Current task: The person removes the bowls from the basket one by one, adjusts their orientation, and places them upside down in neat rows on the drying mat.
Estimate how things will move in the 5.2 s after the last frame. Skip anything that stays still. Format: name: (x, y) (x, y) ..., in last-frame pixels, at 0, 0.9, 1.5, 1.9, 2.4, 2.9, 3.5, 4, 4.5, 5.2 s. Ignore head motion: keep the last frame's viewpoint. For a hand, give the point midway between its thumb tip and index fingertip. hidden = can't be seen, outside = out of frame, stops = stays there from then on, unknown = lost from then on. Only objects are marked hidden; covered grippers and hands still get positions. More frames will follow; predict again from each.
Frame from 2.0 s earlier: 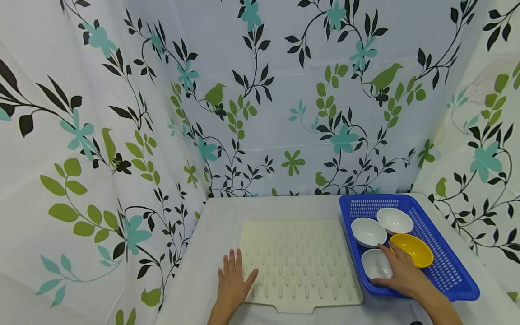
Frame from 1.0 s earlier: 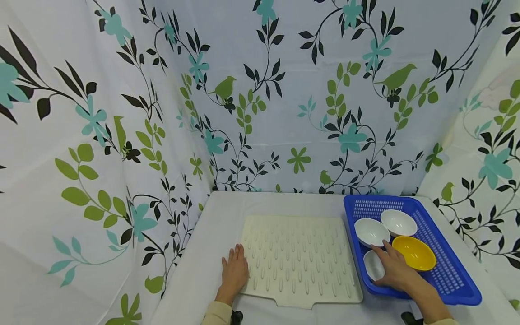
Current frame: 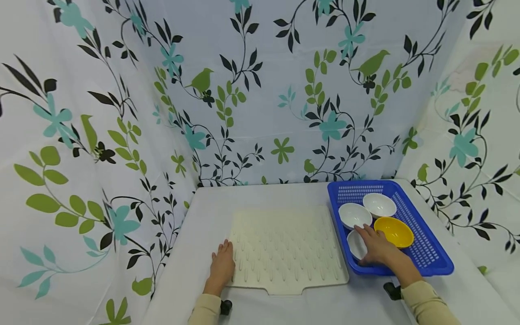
small white bowl: (358, 245) (358, 244) (360, 236) (360, 228) (352, 223) (339, 221) (322, 227) (314, 232) (306, 234) (291, 238)
left hand: (228, 250) (227, 247) (225, 249) (225, 249) (225, 249) (224, 250) (225, 249) (227, 247) (247, 237) (272, 236)
right hand: (353, 247) (352, 244) (354, 236) (353, 227) (347, 221) (333, 218) (316, 225) (308, 230) (299, 232) (285, 237)

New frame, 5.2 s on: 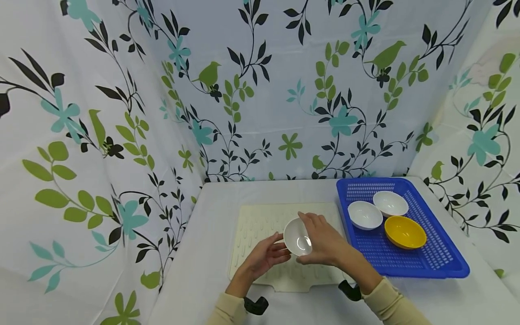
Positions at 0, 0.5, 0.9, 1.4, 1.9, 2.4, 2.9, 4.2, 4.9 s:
small white bowl: (299, 237) (296, 240) (296, 240) (292, 236) (287, 231) (286, 227) (286, 230) (259, 217) (258, 220)
left hand: (280, 234) (280, 237) (281, 238) (276, 235) (268, 231) (269, 230) (273, 236) (248, 219) (247, 221)
right hand: (293, 236) (288, 238) (287, 239) (287, 235) (288, 228) (290, 221) (284, 226) (257, 218) (256, 220)

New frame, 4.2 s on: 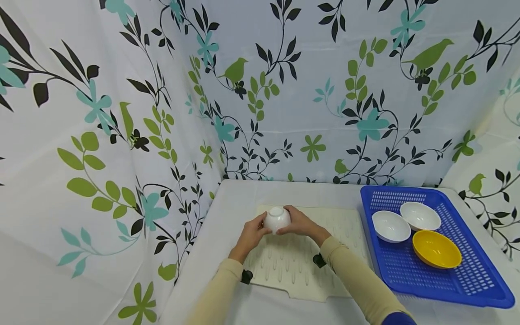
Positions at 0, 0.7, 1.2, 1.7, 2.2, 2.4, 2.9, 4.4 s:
right hand: (275, 219) (273, 221) (276, 220) (279, 222) (286, 222) (290, 221) (308, 217) (406, 224)

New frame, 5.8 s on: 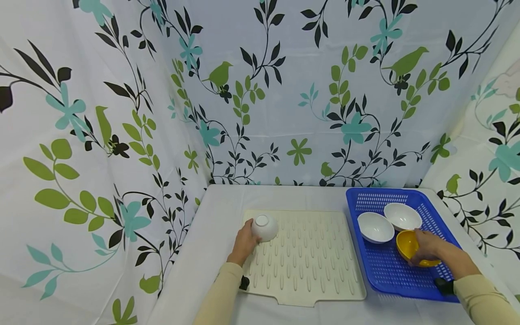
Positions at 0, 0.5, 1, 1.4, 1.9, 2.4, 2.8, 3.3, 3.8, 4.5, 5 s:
yellow bowl: hidden hidden hidden (410, 236) (398, 228) (379, 227) (366, 229) (352, 231) (338, 233) (324, 236) (316, 237)
left hand: (253, 227) (253, 227) (253, 227) (253, 228) (253, 228) (253, 229) (253, 228) (253, 228) (253, 228) (278, 225) (294, 230)

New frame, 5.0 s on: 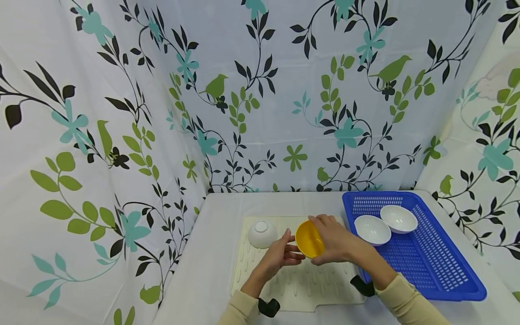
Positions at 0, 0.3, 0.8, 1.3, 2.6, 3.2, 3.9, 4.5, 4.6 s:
left hand: (291, 234) (296, 236) (297, 239) (296, 240) (292, 236) (293, 239) (295, 247) (293, 242) (292, 241)
right hand: (305, 239) (304, 239) (303, 241) (302, 242) (307, 226) (306, 233) (307, 240) stops

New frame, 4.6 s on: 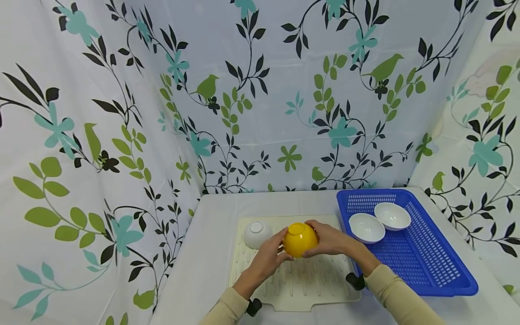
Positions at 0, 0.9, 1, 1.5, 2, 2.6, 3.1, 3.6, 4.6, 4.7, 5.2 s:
right hand: (298, 238) (292, 236) (292, 236) (292, 237) (293, 238) (297, 236) (306, 224) (326, 212) (350, 214) (351, 217) (355, 225)

